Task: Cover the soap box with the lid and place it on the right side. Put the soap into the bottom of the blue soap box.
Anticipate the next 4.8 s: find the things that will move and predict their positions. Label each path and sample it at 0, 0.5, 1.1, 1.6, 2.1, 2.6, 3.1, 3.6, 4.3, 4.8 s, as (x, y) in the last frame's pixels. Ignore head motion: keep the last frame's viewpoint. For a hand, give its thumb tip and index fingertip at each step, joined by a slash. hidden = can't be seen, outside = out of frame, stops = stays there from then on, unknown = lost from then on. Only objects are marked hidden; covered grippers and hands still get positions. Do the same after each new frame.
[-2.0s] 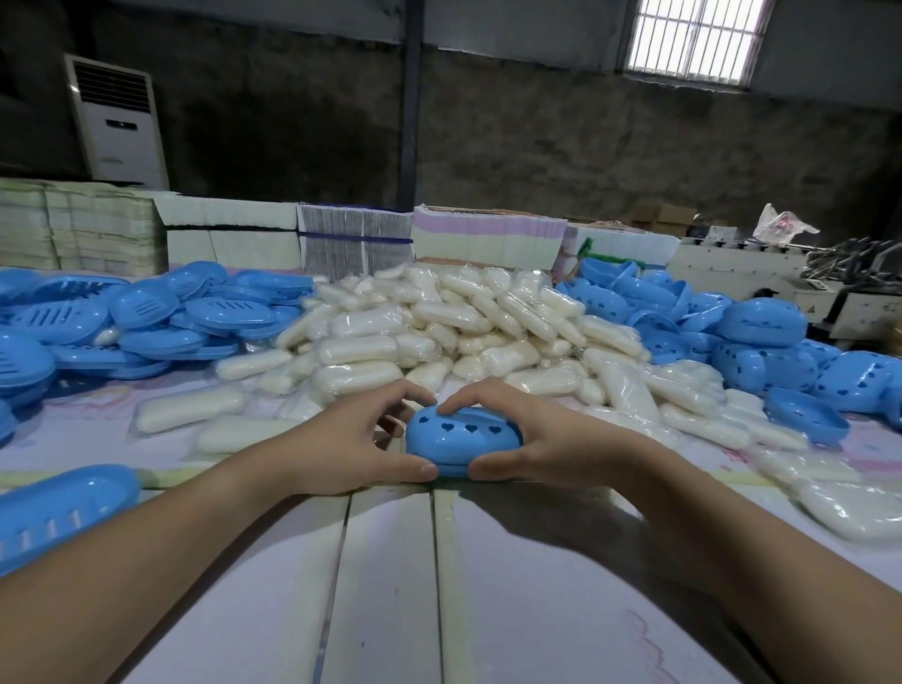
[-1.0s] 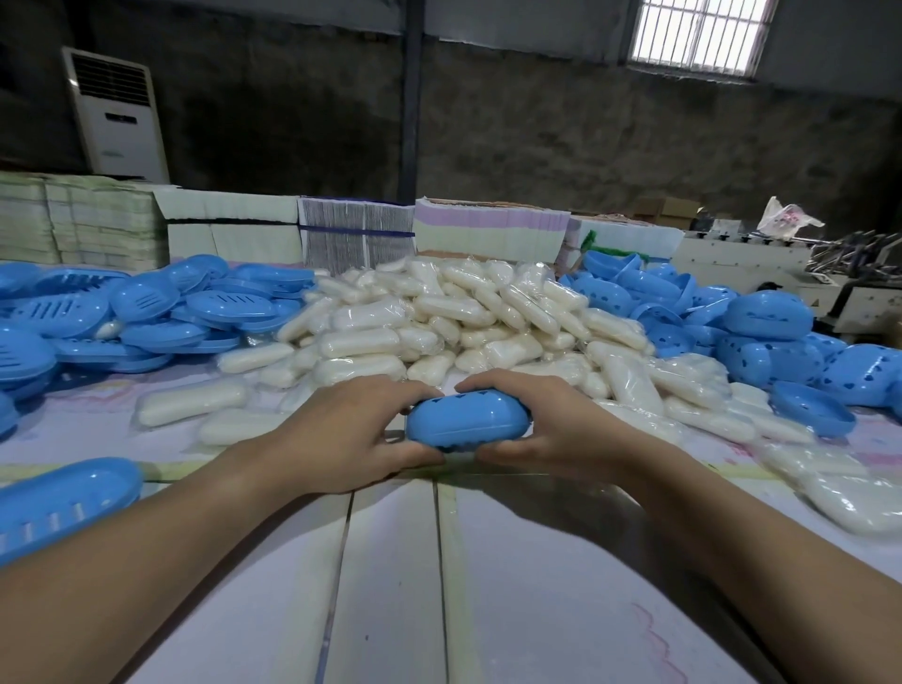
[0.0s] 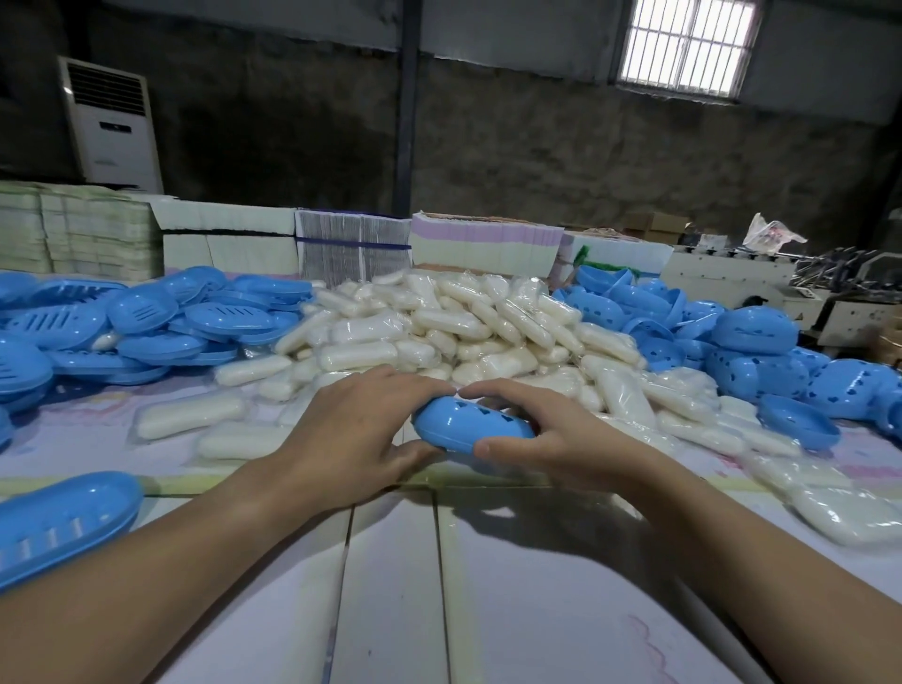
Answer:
blue soap box with heart holes: (471, 426) (695, 356) hidden hidden outside hidden hidden hidden hidden hidden
blue slotted soap box base: (228, 319) (228, 319) (228, 319) (228, 319) (228, 319) (228, 319) (228, 319) (228, 319) (236, 329) (390, 410)
left hand: (449, 447)/(454, 394) (413, 464)/(443, 445) unknown
right hand: (478, 446)/(457, 395) (687, 369)/(707, 348) unknown

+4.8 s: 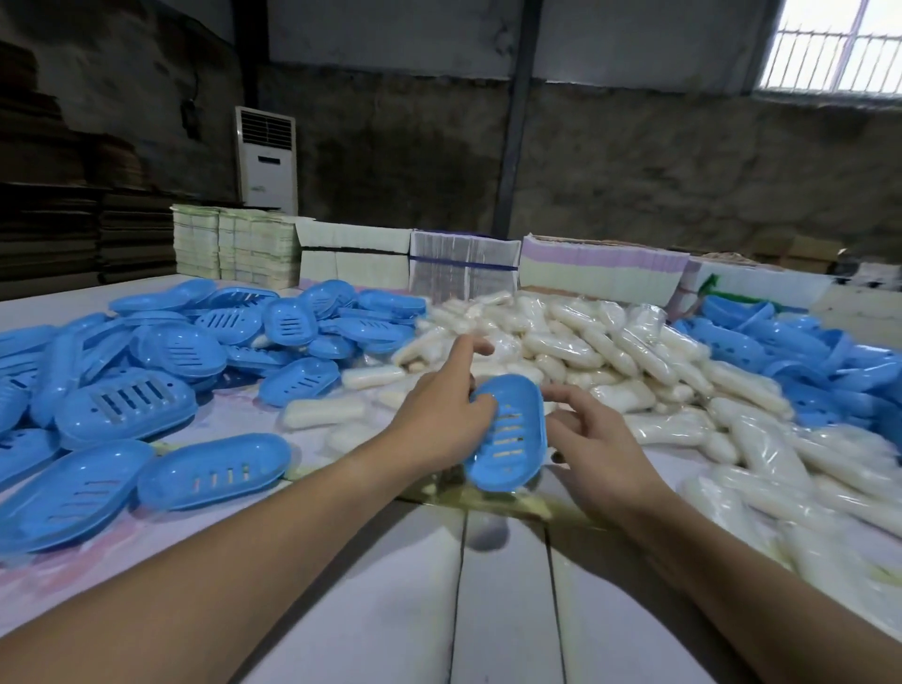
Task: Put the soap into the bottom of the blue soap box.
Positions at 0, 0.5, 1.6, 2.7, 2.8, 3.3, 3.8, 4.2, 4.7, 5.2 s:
blue slotted soap box base: (505, 432) (534, 482) (553, 481) (539, 482) (539, 481) (542, 488) (542, 488) (543, 495) (543, 497) (535, 498)
wrapped white soap bar: (473, 401) (473, 401) (471, 404) (503, 432) (502, 429) (545, 423) (524, 469) (537, 470) stops
left hand: (488, 392)/(498, 349) (494, 446)/(483, 440) (438, 395)/(455, 376) (503, 458)/(489, 419) (504, 452)/(491, 424) (534, 419)/(535, 404) (488, 428)/(526, 432) (479, 443)/(524, 446) (504, 472)/(527, 457) (509, 475)/(518, 445)
right hand: (528, 417)/(521, 398) (536, 452)/(534, 423) (570, 456)/(547, 442) (554, 449)/(539, 437) (555, 449)/(541, 435) (594, 415)/(581, 393) (544, 472)/(536, 451) (582, 491)/(563, 456) (574, 486)/(564, 456) (574, 484)/(562, 466)

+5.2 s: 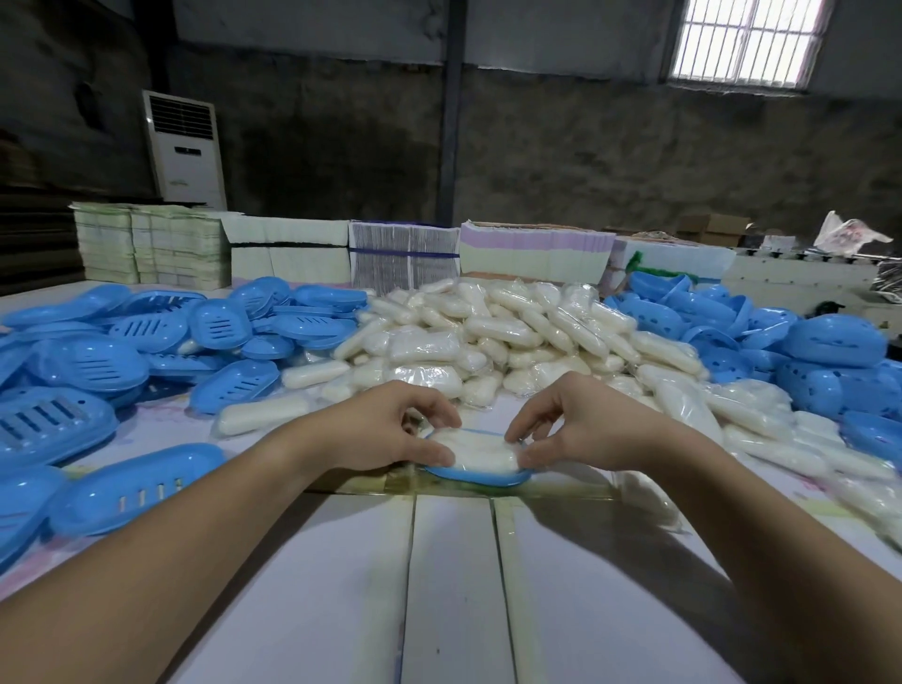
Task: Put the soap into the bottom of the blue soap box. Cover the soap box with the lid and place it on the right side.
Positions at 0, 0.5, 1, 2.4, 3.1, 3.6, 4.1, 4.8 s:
blue slotted soap box base: (478, 475) (478, 478) (484, 472) (520, 483) (533, 476) (530, 478) (520, 482) (518, 466)
wrapped white soap bar: (476, 453) (475, 455) (484, 450) (514, 455) (531, 455) (531, 467) hidden hidden
blue lid with heart holes: (874, 436) (874, 436) (874, 436) (846, 371) (543, 397) (519, 420) (524, 445) (520, 438)
left hand: (455, 457)/(462, 427) (454, 459)/(455, 429) (470, 455)/(457, 439) (469, 465)/(461, 448) (505, 471)/(507, 375) (501, 451)/(493, 382) (506, 470)/(505, 415) (493, 462)/(495, 405)
right hand: (516, 458)/(504, 443) (513, 470)/(504, 446) (509, 453)/(499, 437) (853, 393)/(835, 383) (567, 377)/(550, 346) (551, 388)/(539, 383) (540, 473)/(509, 411) (544, 480)/(509, 403)

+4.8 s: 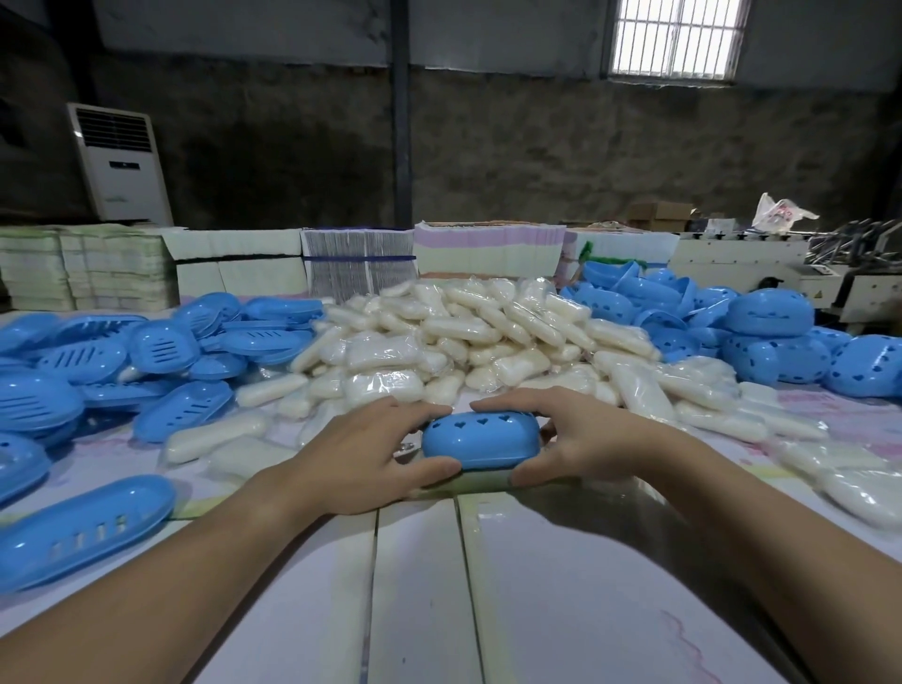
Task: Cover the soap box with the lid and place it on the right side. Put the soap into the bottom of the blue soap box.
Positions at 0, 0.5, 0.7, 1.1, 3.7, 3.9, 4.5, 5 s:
blue slotted soap box base: (481, 463) (473, 414) (473, 413) (472, 406) outside hidden hidden hidden
blue lid with heart holes: (481, 434) (473, 435) (473, 435) (472, 430) outside outside hidden hidden
blue slotted soap box base: (183, 409) (183, 409) (183, 409) (183, 409) (183, 409) (183, 409) (183, 409) (159, 401)
left hand: (454, 461)/(455, 405) (450, 454)/(447, 405) (450, 451)/(449, 406) (449, 442)/(449, 404) unknown
right hand: (506, 474)/(468, 401) (491, 452)/(481, 394) (495, 450)/(486, 400) (495, 438)/(484, 396) unknown

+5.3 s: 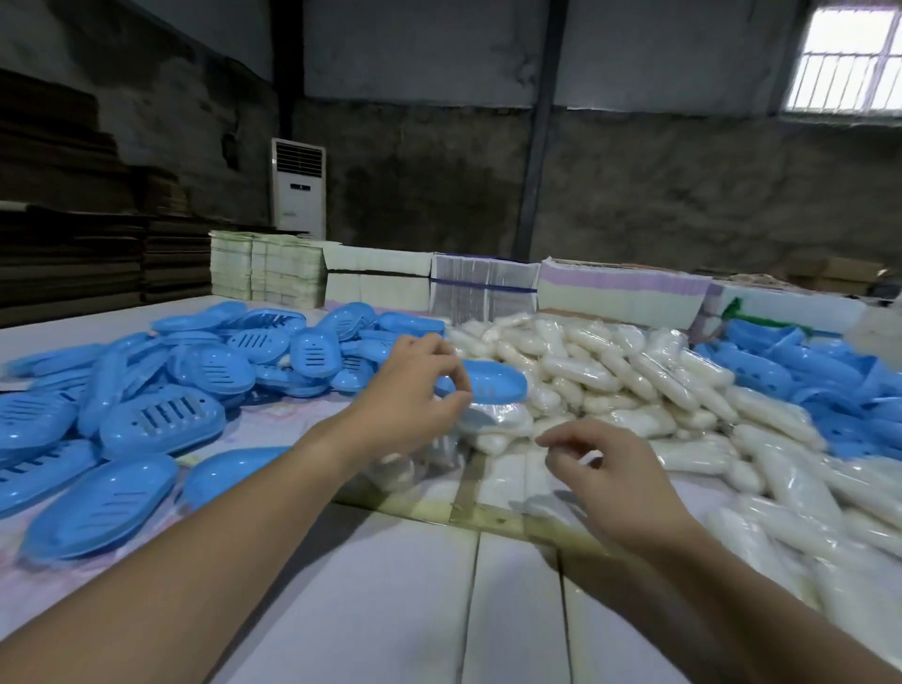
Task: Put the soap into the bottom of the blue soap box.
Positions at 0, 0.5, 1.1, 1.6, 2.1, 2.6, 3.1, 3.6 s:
blue slotted soap box base: (476, 382) (552, 497) (541, 501) (542, 508) (542, 508) (546, 520) stops
wrapped white soap bar: (495, 420) (495, 420) (494, 423) (553, 437) (548, 483) (545, 493) stops
left hand: (470, 392)/(469, 397) (534, 449)/(527, 438) (494, 441)/(478, 409) (543, 481)/(543, 439) (525, 493)/(526, 462) (506, 508)/(517, 466) (509, 512)/(516, 473) (511, 499)/(510, 469)
right hand: (552, 457)/(534, 448) (566, 486)/(551, 463) (569, 485)/(554, 474) (612, 423)/(587, 415) (583, 486)/(573, 459) (596, 514)/(582, 475) (595, 517)/(592, 492) (585, 510)/(591, 494)

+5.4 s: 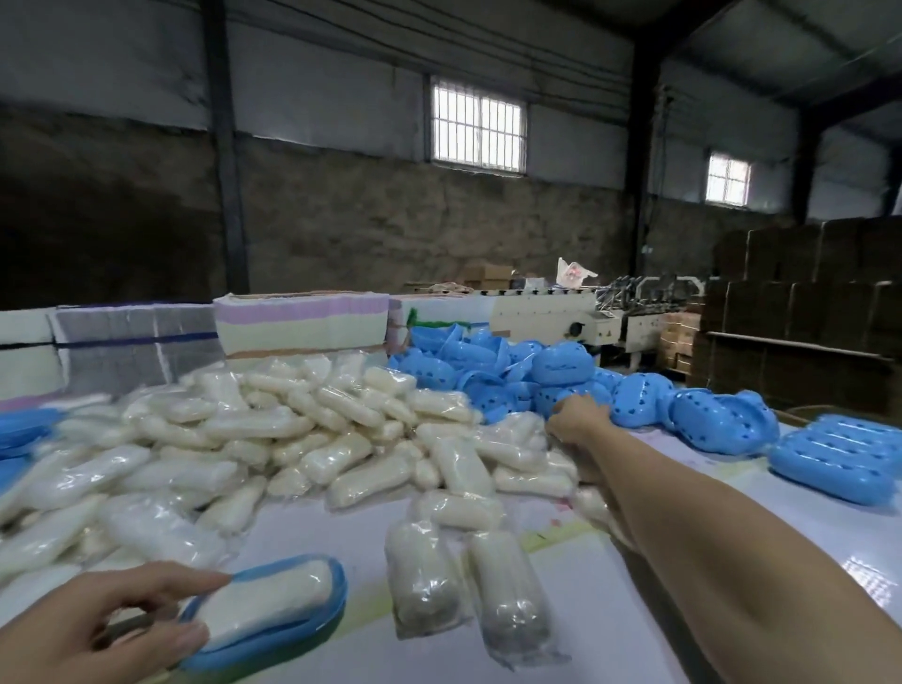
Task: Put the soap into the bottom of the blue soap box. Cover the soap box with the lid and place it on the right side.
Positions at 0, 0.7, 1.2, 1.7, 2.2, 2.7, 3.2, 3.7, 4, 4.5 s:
blue slotted soap box base: hidden (243, 659) (210, 668) outside outside outside outside outside outside outside
wrapped white soap bar: hidden (231, 632) (203, 638) outside outside outside outside hidden hidden hidden
blue lid with heart holes: (567, 399) (488, 386) (247, 463) (216, 531) (262, 537) (263, 579) (243, 594) (271, 606) (253, 606) (247, 605)
right hand: (555, 427)/(556, 424) (491, 387)/(473, 378) (290, 469)/(255, 428) (280, 504)/(258, 462) (315, 480)/(293, 478) (297, 520)/(309, 540) (266, 576)/(262, 531) (351, 524)/(316, 525) (343, 545)/(302, 552) (260, 628)/(223, 565)

